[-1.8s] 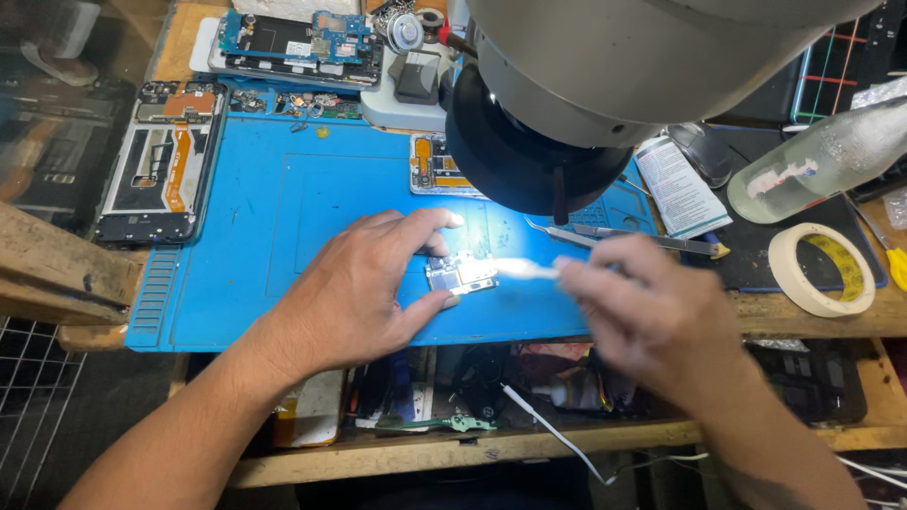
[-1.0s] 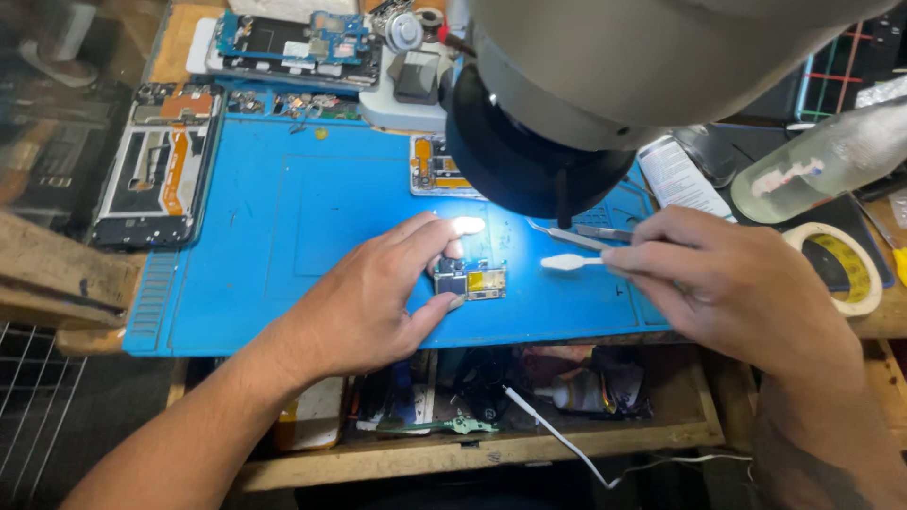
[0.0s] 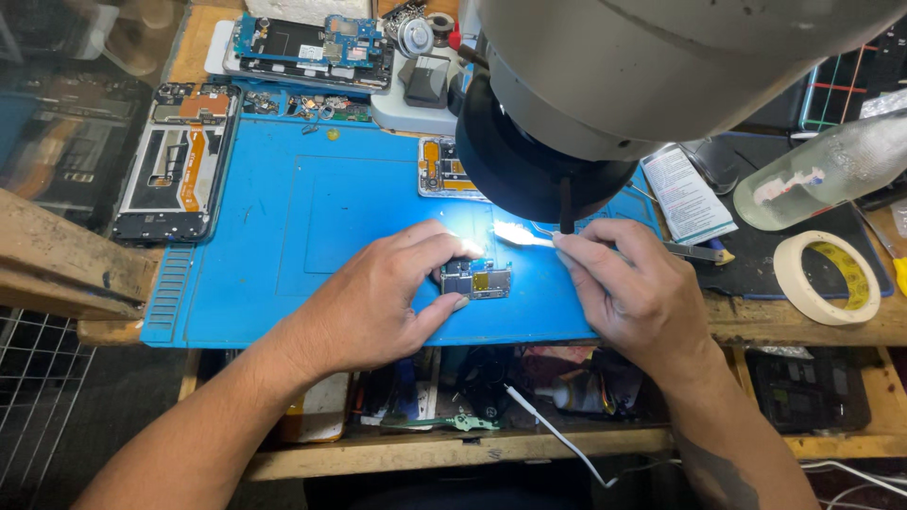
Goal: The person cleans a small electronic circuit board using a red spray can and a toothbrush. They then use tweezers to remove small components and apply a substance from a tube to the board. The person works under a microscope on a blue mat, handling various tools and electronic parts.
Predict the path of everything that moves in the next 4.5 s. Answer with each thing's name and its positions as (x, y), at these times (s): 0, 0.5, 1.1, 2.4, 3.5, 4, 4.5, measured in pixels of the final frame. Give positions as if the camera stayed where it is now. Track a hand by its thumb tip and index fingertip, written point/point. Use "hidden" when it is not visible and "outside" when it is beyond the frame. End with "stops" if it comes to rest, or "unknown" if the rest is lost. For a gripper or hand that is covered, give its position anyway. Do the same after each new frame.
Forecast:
white toothbrush: (553, 242) (574, 247) (571, 277) (576, 279) (564, 276) (585, 267) (592, 263)
left hand: (463, 304)/(469, 257) (462, 302)/(478, 257) (447, 317)/(479, 263) (461, 304)/(467, 265) (461, 306)/(470, 268) (460, 307)/(466, 268) (457, 314)/(474, 267)
right hand: (567, 256)/(563, 237) (578, 256)/(588, 237) (576, 284)/(579, 267) (548, 293)/(615, 283) (528, 296)/(593, 289) (558, 274)/(619, 272) (567, 264)/(623, 267)

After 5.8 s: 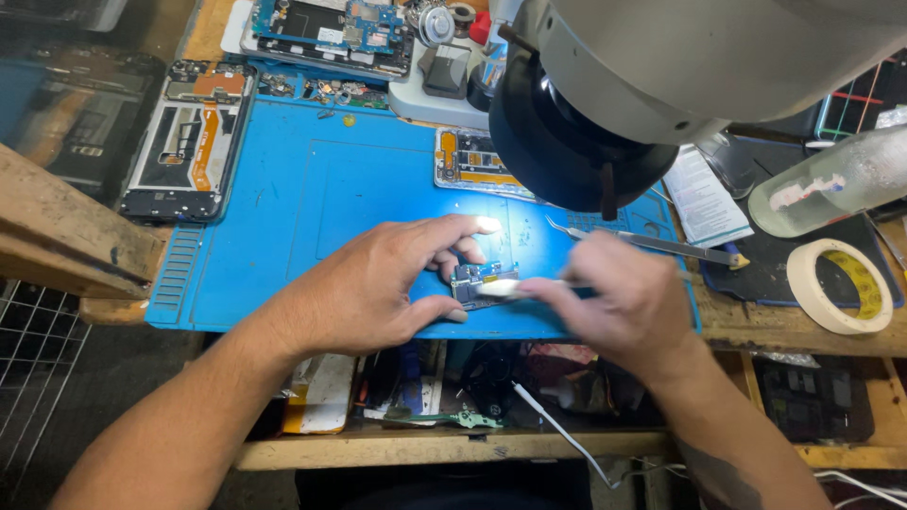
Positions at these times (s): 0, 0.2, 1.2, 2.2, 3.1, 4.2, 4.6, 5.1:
small blue circuit board: (485, 283) (484, 281) hidden (478, 130) (502, 187) (501, 195) (500, 197) (504, 202)
white toothbrush: (547, 285) (541, 286) (606, 229) (561, 225) stops
left hand: (460, 320)/(492, 229) (458, 316)/(491, 227) (478, 309)/(528, 246) (507, 162)/(521, 121) (491, 211)/(476, 169) (496, 216)/(491, 172) (488, 212)/(512, 162) (498, 227)/(511, 169)
right hand: (522, 295)/(578, 291) (517, 295)/(577, 293) (577, 291)/(623, 215) (545, 160)/(540, 111) (528, 200)/(542, 163) (530, 209)/(556, 166) (533, 201)/(555, 177) (535, 209)/(561, 178)

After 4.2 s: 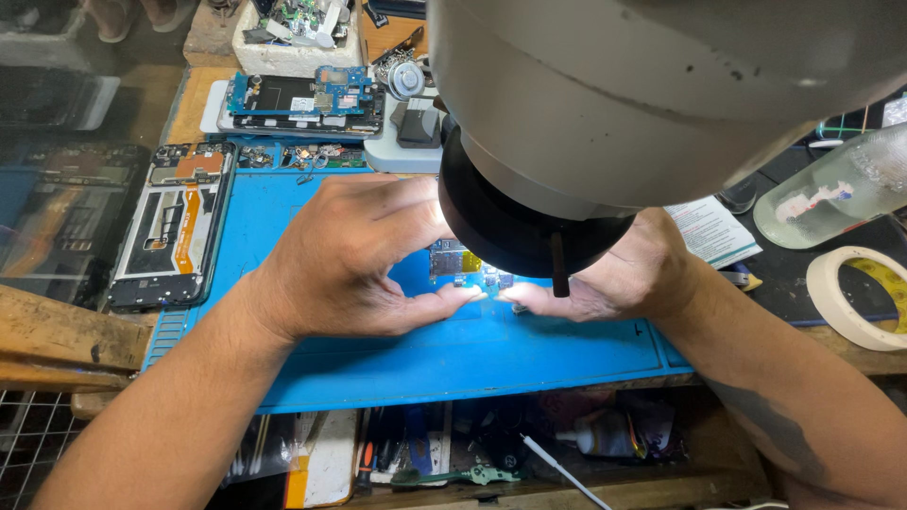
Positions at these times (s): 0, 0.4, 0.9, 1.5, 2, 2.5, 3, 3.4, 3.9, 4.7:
small blue circuit board: (471, 265) (472, 266) (477, 269) (481, 274) (471, 259) (462, 245) (486, 266) (498, 272) (506, 284) (502, 286)
left hand: (466, 290)/(451, 251) (460, 284)/(473, 237) (472, 297)/(475, 241) (480, 307)/(487, 233) (463, 270)/(465, 237) (472, 262)/(473, 208) (464, 281)/(479, 222) (471, 294)/(476, 238) (485, 311)/(450, 266) (480, 314)/(455, 267)
right hand: (507, 271)/(527, 226) (510, 261)/(529, 236) (513, 270)/(536, 236) (518, 286)/(544, 247) (529, 248)/(535, 232) (533, 257)/(550, 182) (505, 276)/(527, 207) (521, 293)/(542, 222) (523, 303)/(540, 212) (522, 307)/(520, 232)

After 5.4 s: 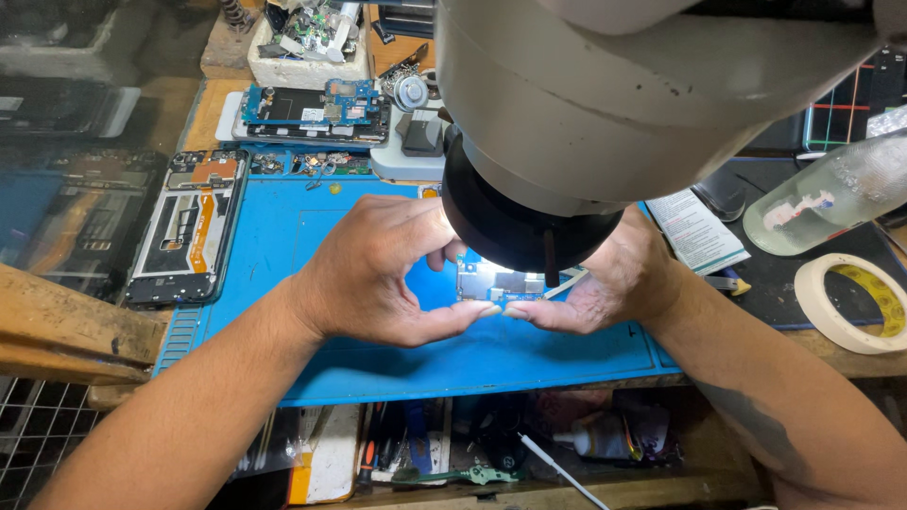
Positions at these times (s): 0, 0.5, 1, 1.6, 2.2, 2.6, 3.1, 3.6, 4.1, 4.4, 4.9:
small blue circuit board: (500, 283) (651, 250) (589, 332) (586, 322) (585, 329) (587, 324) (552, 340) (557, 339) (553, 339) (552, 338) (531, 350)
phone frame with orange flex cable: (431, 193) (431, 193) (467, 246) (441, 369) (456, 368) (470, 358) (473, 371) (485, 360) (487, 363) stops
left hand: (480, 310)/(484, 242) (467, 266)/(457, 201) (468, 259)/(472, 208) (412, 406)/(421, 304) (427, 404)/(429, 313) (467, 392)/(476, 300) (482, 400)/(495, 327) (477, 403)/(518, 358) (486, 406)/(497, 358) stops
right hand: (515, 303)/(515, 234) (648, 290)/(681, 225) (589, 379)/(615, 302) (587, 365)/(602, 311) (604, 374)/(583, 293) (590, 366)/(574, 294) (549, 384)/(553, 337) (548, 378)/(568, 333) (546, 382)/(583, 325) (549, 386)/(585, 326) (535, 397)/(553, 340)

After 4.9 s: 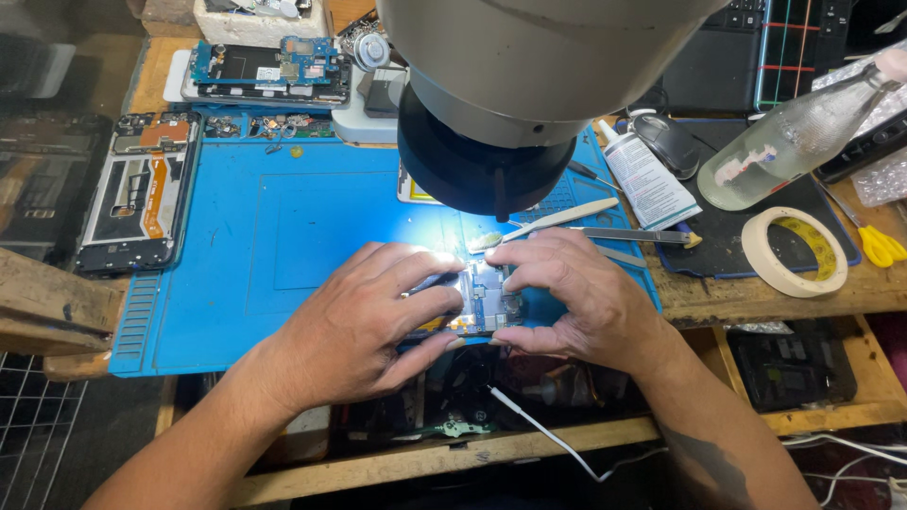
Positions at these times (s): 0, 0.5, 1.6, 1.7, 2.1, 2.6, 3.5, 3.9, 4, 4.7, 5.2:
small blue circuit board: (493, 296) (492, 294) (486, 299) (487, 297) (598, 237) (561, 271) stops
phone frame with orange flex cable: (444, 300) (442, 300) (442, 300) (442, 300) (444, 301) (454, 305) (446, 320) (448, 319) (448, 319) (437, 320) (431, 323)
curved metal tweezers: (616, 255) (616, 255) (616, 255) (616, 255) (616, 255) (616, 255) (616, 255) (609, 238) (607, 237) (592, 238) (543, 278)
left hand: (451, 346)/(456, 304) (451, 346)/(456, 307) (450, 346)/(457, 307) (450, 346)/(456, 308) (453, 347)/(446, 254) (452, 353)/(450, 251) (451, 362)/(452, 249) (451, 358)/(451, 247) (452, 359)/(451, 250) (448, 361)/(445, 255) (448, 363)/(447, 258)
right hand: (498, 340)/(513, 283) (500, 342)/(514, 288) (493, 344)/(500, 291) (496, 340)/(502, 292) (623, 230)/(625, 229) (627, 210)/(639, 207) (596, 240)/(600, 226) (590, 253)/(592, 239) (585, 251)/(584, 229) (596, 240)/(610, 228) (557, 275)/(572, 263)

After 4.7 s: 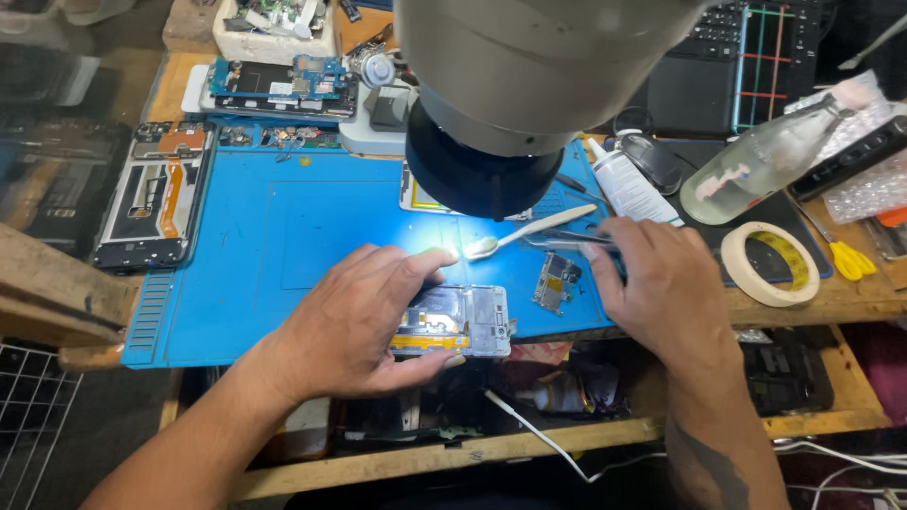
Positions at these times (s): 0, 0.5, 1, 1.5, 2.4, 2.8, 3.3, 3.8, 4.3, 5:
curved metal tweezers: (584, 242) (542, 275) (511, 287) (507, 285) (510, 285) (517, 276) (529, 282) (621, 199) (656, 187) (645, 220)
left hand: (448, 361)/(448, 259) (448, 363)/(450, 262) (446, 361)/(450, 263) (445, 360)/(449, 263) (446, 359)/(449, 266) (449, 345)/(443, 276) (445, 324)/(415, 267) (494, 316)/(481, 211) (489, 242)/(503, 161) (474, 332)/(471, 248)
right hand: (591, 251)/(604, 240) (553, 282)/(568, 272) (531, 297)/(546, 281) (529, 299)/(544, 278) (530, 300)/(541, 281) (534, 291)/(551, 273) (542, 291)/(569, 276) (628, 210)/(660, 205) (619, 200)/(652, 181) (631, 228)/(630, 205)

